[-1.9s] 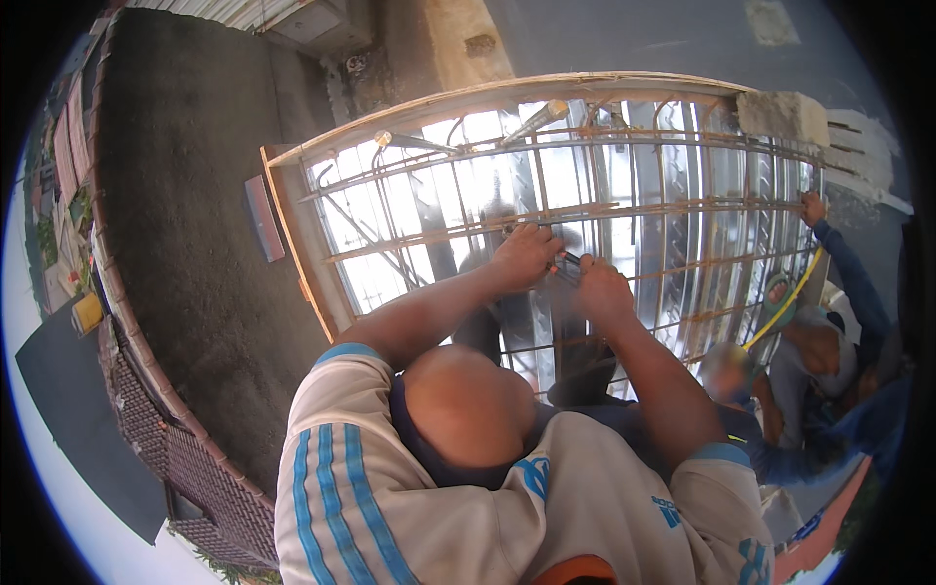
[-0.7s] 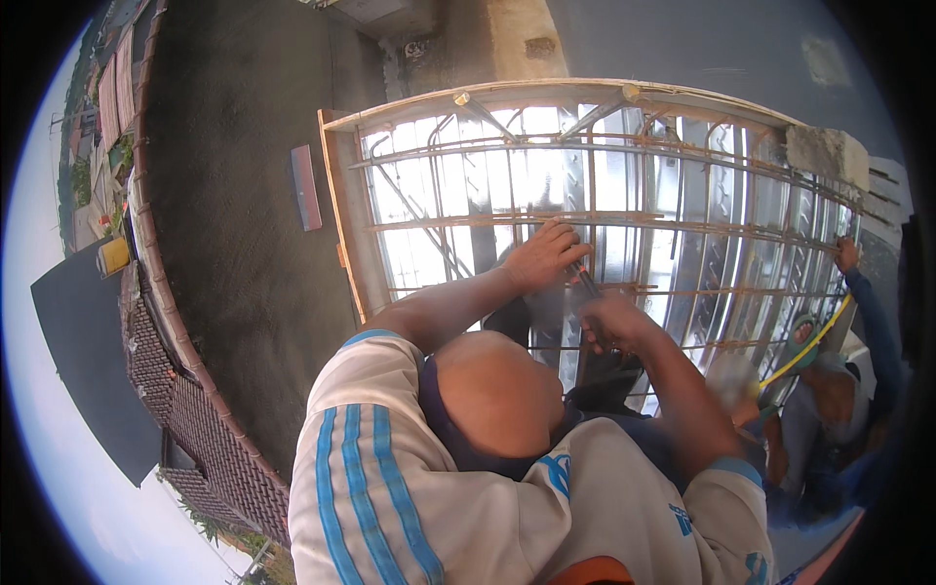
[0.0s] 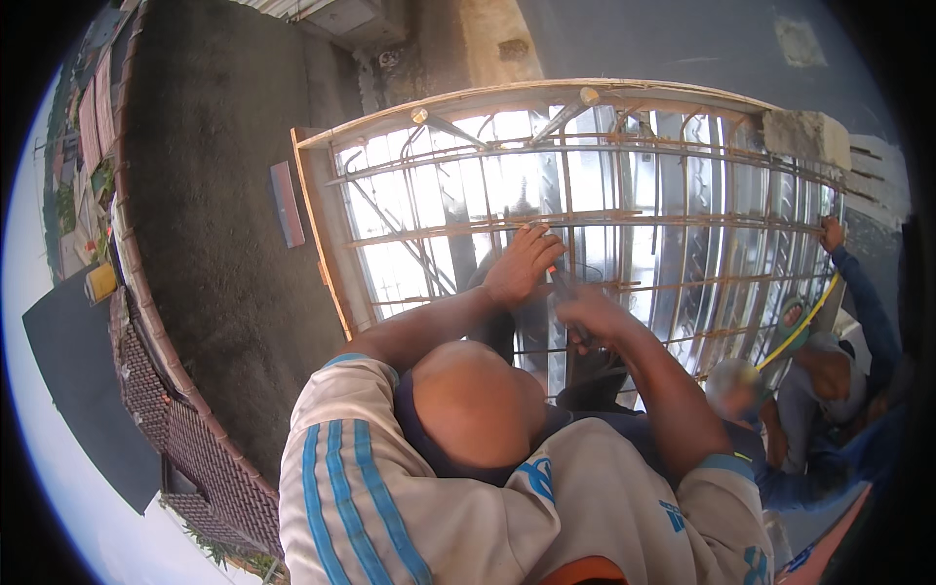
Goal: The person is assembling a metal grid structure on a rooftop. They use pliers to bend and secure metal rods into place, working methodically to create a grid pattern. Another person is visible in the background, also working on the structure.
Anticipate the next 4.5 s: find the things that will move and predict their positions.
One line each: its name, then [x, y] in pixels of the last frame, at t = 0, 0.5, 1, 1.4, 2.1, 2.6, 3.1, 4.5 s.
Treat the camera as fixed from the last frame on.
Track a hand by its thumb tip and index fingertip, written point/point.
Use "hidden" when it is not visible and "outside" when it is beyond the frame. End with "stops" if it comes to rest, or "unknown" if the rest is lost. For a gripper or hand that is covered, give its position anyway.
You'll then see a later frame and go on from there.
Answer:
metal pliers with black and orange handles: [569, 297] [579, 278] [551, 317] [562, 296] [565, 287] [546, 281] [536, 283] [581, 283]
left hand: [550, 275]/[565, 249] [558, 272]/[570, 259] [546, 278]/[560, 259] [553, 271]/[563, 258] [550, 273]/[563, 262] [525, 255]/[520, 244] [540, 237]/[538, 253] [550, 271]/[549, 256]
right hand: [560, 314]/[561, 313] [573, 313]/[593, 290] [560, 321]/[549, 324] [559, 326]/[581, 307] [568, 315]/[581, 291] [559, 316]/[539, 315] [529, 328]/[560, 302] [603, 321]/[610, 303]

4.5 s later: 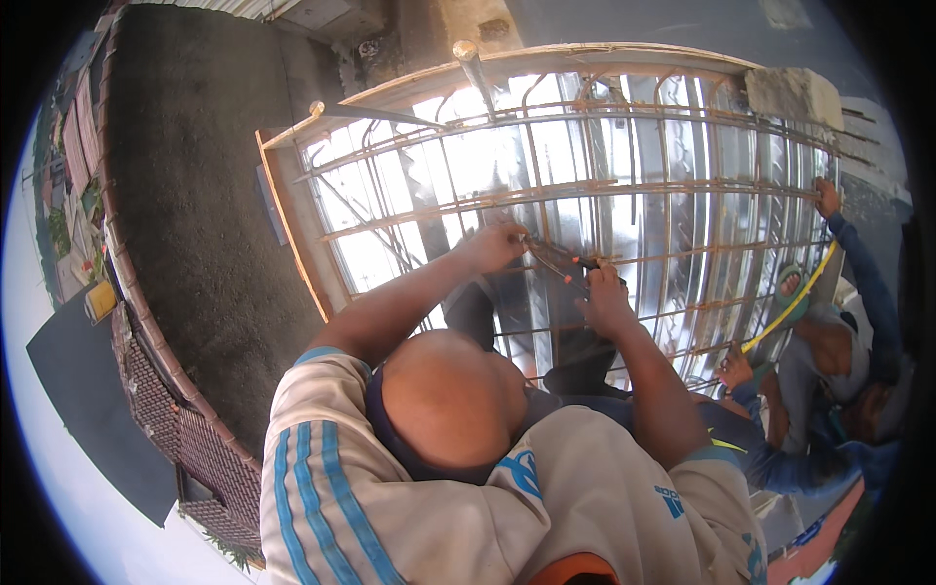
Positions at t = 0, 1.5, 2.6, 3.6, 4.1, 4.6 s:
left hand: [524, 249]/[523, 233] [497, 255]/[489, 266] [360, 239]/[368, 234] [367, 244]/[370, 234] [374, 246]/[379, 240] [364, 247]/[366, 238]
right hand: [584, 298]/[590, 277] [563, 263]/[559, 259] [429, 185]/[438, 189] [413, 186]/[424, 192] [451, 172]/[461, 180] [443, 183]/[447, 192]

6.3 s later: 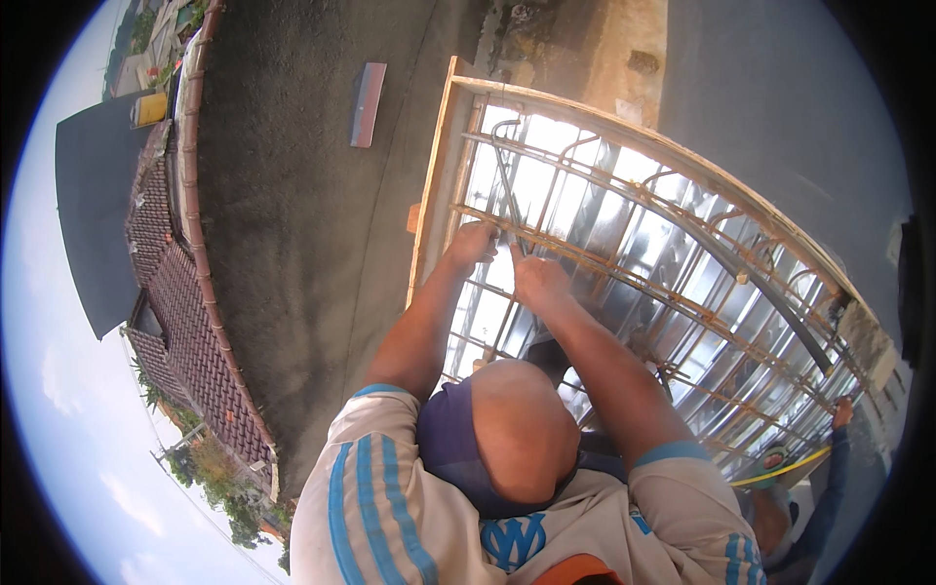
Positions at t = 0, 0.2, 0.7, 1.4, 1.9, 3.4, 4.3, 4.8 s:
metal pliers with black and orange handles: hidden hidden hidden [649, 361] [592, 311] [692, 448] outside outside
left hand: [495, 229]/[498, 236] [504, 231]/[497, 234] [493, 231]/[496, 223] [484, 217]/[480, 218] [480, 218]/[479, 223] [646, 186]/[641, 169] unknown
right hand: [524, 272]/[519, 252] [515, 278]/[513, 262] [619, 351]/[633, 340] [650, 381]/[658, 373] [616, 348]/[616, 312] [675, 494]/[681, 470] outside outside

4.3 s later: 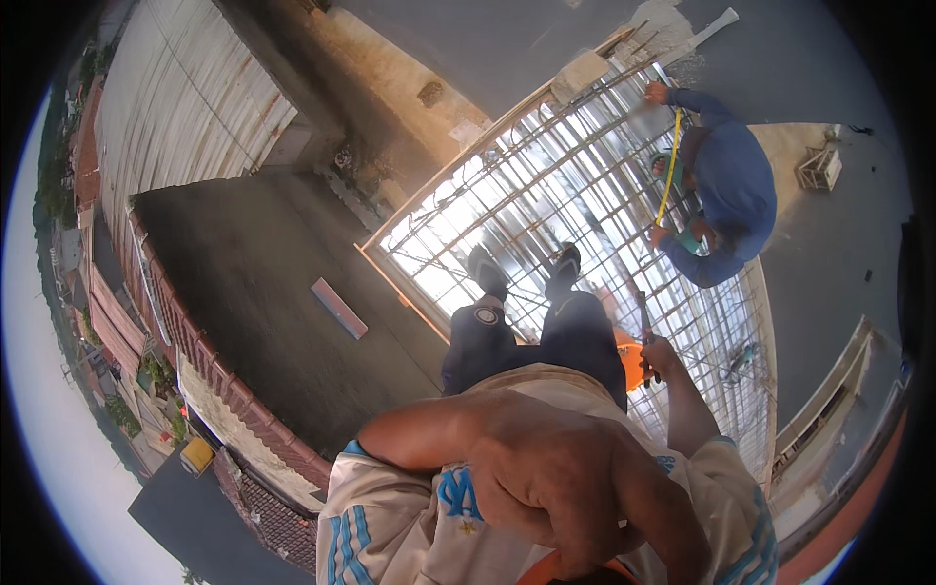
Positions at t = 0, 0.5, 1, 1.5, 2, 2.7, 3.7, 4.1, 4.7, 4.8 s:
metal pliers with black and orange handles: [645, 325] [640, 328] [652, 282] [662, 236] [618, 234] [500, 149] [438, 135] [431, 150] [437, 132] [435, 130]
right hand: [647, 355]/[646, 343] [642, 347]/[639, 346] [682, 291]/[683, 289] [680, 256]/[682, 254] [633, 262]/[634, 243] [514, 162]/[521, 166] [447, 147]/[447, 145] [449, 157]/[443, 158] [453, 138]/[438, 135] [452, 138]/[437, 132]

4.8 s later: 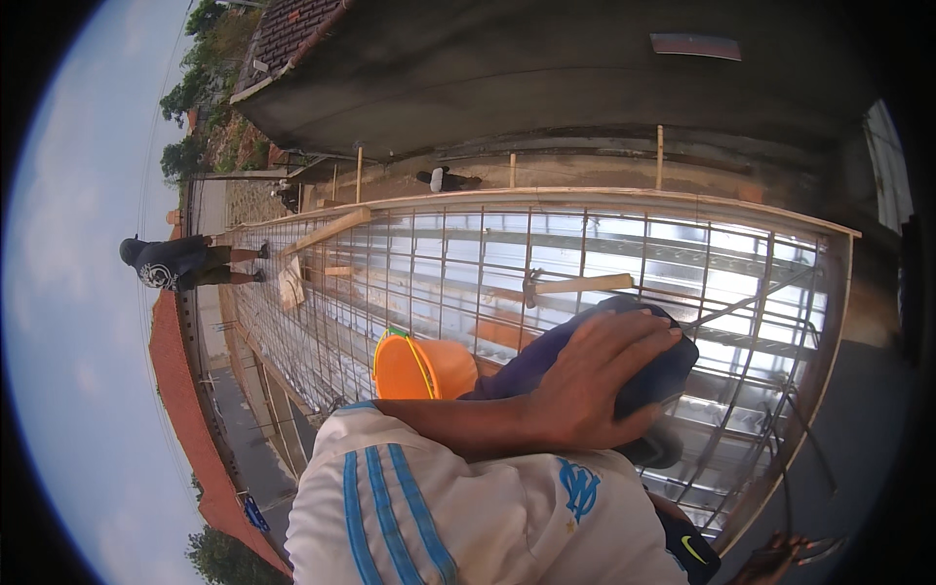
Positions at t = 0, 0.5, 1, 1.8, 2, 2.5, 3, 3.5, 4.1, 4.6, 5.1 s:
metal pliers with black and orange handles: [809, 551] [807, 558] [810, 556] [712, 530] [704, 482] [790, 325] [791, 313] [790, 310] [783, 312] [800, 329] [794, 345]
left hand: [647, 401]/[668, 332] [734, 243]/[731, 228] [765, 248]/[760, 218] [779, 272]/[771, 265] [784, 271]/[778, 265] [790, 276]/[785, 272] [791, 280]/[784, 276] [790, 281]/[783, 277] [766, 308]/[792, 282] [790, 338]/[799, 324] [788, 355]/[802, 337]
right hand: [789, 557]/[809, 538] [794, 555]/[805, 541] [792, 555]/[800, 543] [699, 543]/[703, 536] [692, 510]/[699, 493] [794, 354]/[803, 340] [790, 329]/[807, 322] [798, 329]/[805, 327] [791, 336]/[790, 342] [805, 341]/[813, 333] [797, 351]/[799, 354]

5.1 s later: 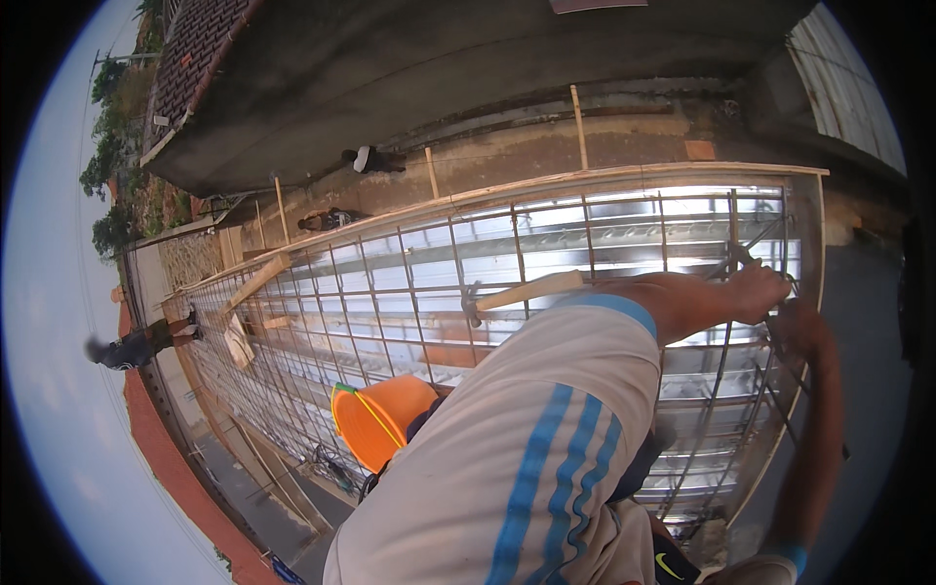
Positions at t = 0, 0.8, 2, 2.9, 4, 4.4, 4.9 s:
metal pliers with black and orange handles: [777, 310] [775, 328] [762, 341] [769, 328] [781, 325] [785, 324] hidden
left hand: [768, 314]/[780, 293] [771, 311]/[784, 305] [755, 330]/[769, 320] [758, 325]/[776, 305] [780, 312]/[789, 288] [774, 313]/[786, 286] [781, 306]/[785, 282]
right hand: [781, 317]/[783, 318] [783, 333]/[792, 328] [747, 361]/[753, 366] [765, 339]/[767, 352] [783, 315]/[787, 307] [774, 319]/[780, 332] [787, 313]/[793, 304]

